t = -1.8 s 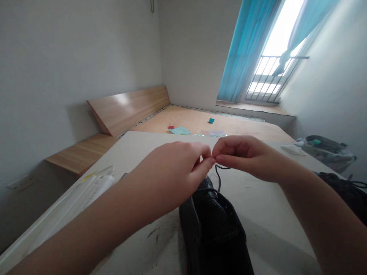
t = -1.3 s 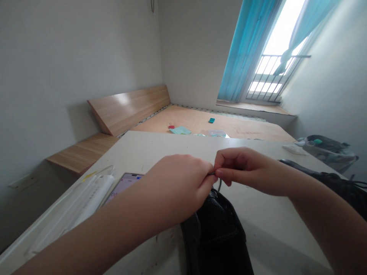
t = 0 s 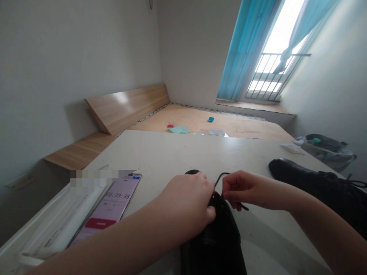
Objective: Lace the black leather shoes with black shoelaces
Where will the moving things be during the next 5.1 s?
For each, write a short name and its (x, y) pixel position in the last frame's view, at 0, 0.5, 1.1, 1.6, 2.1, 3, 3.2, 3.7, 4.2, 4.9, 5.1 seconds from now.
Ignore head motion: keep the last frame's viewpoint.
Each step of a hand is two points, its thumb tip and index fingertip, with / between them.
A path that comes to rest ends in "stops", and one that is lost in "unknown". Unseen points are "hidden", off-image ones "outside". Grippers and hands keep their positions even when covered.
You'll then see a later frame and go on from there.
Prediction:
black shoelace: (223, 176) (223, 177) (234, 169) (224, 196) (232, 187) (251, 168) (249, 170) (235, 174) (226, 176) (219, 190) (202, 199)
black leather shoe: (213, 232) (212, 230) (208, 230) hidden hidden (210, 238) (212, 240) (212, 237) (212, 231) (212, 233) (211, 230)
left hand: (212, 206)/(210, 202) (214, 201)/(212, 205) (224, 168)/(223, 173) (235, 177)/(254, 172) (223, 180)/(249, 168) (254, 174)/(258, 192) (253, 179)/(247, 199) (217, 169)/(196, 194) (213, 182)/(217, 195) (210, 187)/(201, 197) (190, 199)/(186, 212)
right hand: (219, 198)/(230, 203) (218, 206)/(226, 207) (235, 167)/(239, 188) (203, 202)/(211, 216) unknown

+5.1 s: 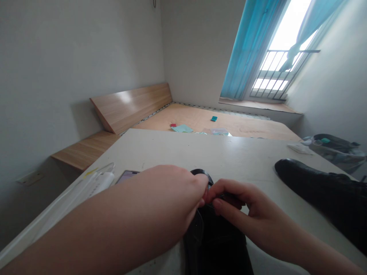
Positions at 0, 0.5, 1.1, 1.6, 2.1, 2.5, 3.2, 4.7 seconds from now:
black shoelace: (206, 199) (189, 206) (197, 202) (197, 201) (202, 196) (206, 190) hidden hidden
black leather shoe: (216, 231) (212, 232) (209, 232) (208, 231) (207, 231) (207, 235) (212, 237) (212, 238)
left hand: (194, 199)/(190, 212) (182, 200)/(174, 216) (186, 202)/(180, 210) (189, 198)/(181, 207) (190, 198)/(187, 208) (191, 197)/(197, 194) (190, 195)/(202, 178) (223, 167)/(233, 172)
right hand: (210, 199)/(203, 206) (215, 218)/(193, 216) (217, 219)/(207, 229) (214, 216)/(205, 226) (212, 209)/(198, 211) (214, 210)/(199, 209) (204, 204)/(191, 198) unknown

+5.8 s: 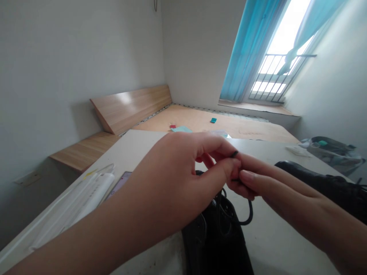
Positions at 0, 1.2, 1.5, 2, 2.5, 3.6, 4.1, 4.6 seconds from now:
black shoelace: (248, 200) (242, 202) (242, 201) (238, 204) (238, 202) (266, 187) (263, 182) (260, 178)
black leather shoe: (216, 232) (216, 232) (216, 232) (216, 232) (216, 232) (216, 232) (220, 238) (224, 243)
left hand: (230, 161)/(241, 171) (242, 166)/(249, 177) (240, 165)/(247, 177) (236, 168)/(249, 178) (238, 165)/(241, 175) (244, 187)/(247, 201) unknown
right hand: (236, 176)/(221, 172) (242, 163)/(242, 185) (236, 162)/(241, 185) (238, 169)/(224, 183) (234, 176)/(220, 186) (283, 162)/(299, 204) unknown

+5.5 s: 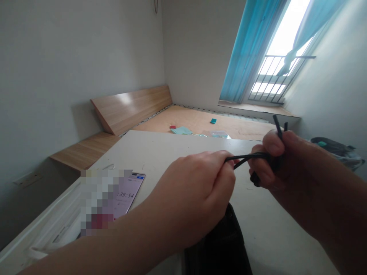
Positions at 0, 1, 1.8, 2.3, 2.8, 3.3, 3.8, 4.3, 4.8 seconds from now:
black shoelace: (252, 157) (240, 174) (215, 193) (212, 196) (216, 189) (216, 187) (223, 185) (196, 201) (198, 205)
black leather shoe: (220, 241) (220, 241) (220, 241) (220, 241) (220, 241) (220, 241) (220, 241) (217, 234) (214, 235)
left hand: (232, 163)/(236, 178) (232, 140)/(247, 177) (188, 139)/(187, 152) (186, 140)/(187, 152) (205, 179)/(202, 195) (210, 189)/(201, 212) (223, 187)/(208, 206) (185, 198)/(174, 216) (190, 204)/(181, 219)
right hand: (277, 129)/(273, 153) (294, 126)/(288, 151) (255, 156)/(256, 165) (258, 143)/(256, 144) (222, 195)/(212, 205) (217, 188)/(228, 211) (218, 181)/(233, 206) (205, 213)/(198, 210) (212, 213)/(201, 214)

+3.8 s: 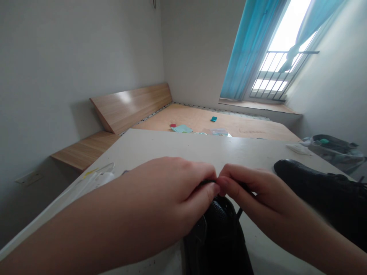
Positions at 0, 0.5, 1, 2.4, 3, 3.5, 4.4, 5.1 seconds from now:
black shoelace: (218, 183) (191, 200) (194, 204) (199, 203) (201, 205) (199, 203) (197, 202) (197, 206)
black leather shoe: (216, 232) (212, 234) (209, 236) (209, 236) (211, 235) (210, 236) (210, 237) (210, 240)
left hand: (218, 186)/(203, 205) (180, 197)/(169, 216) (185, 203)/(176, 218) (186, 207)/(180, 223) (192, 207)/(186, 225) (189, 206)/(181, 224) (188, 201)/(180, 216) (187, 206)/(181, 222)
right hand: (213, 179)/(229, 205) (200, 213)/(194, 209) (208, 213)/(197, 213) (208, 213)/(200, 210) (209, 213)/(200, 210) (209, 213)/(202, 212) (208, 213)/(200, 209) (209, 215)/(198, 211)

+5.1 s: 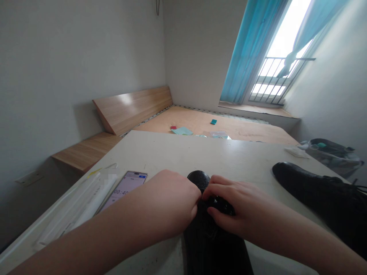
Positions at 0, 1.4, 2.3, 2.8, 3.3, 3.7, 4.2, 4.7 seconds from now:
black shoelace: (202, 202) (202, 201) (200, 201) (201, 200) (224, 178) (227, 188) (227, 189) (232, 186)
black leather shoe: (213, 232) (213, 231) (212, 231) (211, 231) (223, 228) (226, 223) stops
left hand: (192, 202)/(187, 217) (190, 209)/(183, 222) (193, 202)/(183, 211) (187, 209)/(184, 223) (201, 193)/(201, 198) (203, 132)/(214, 127) (206, 187)/(200, 196) (219, 195)/(212, 203)
right hand: (212, 211)/(202, 207) (214, 209)/(203, 206) (216, 204)/(204, 206) (212, 213)/(208, 220) (228, 170)/(234, 181) (247, 164)/(248, 180) (226, 181)/(218, 183) (228, 186)/(226, 189)

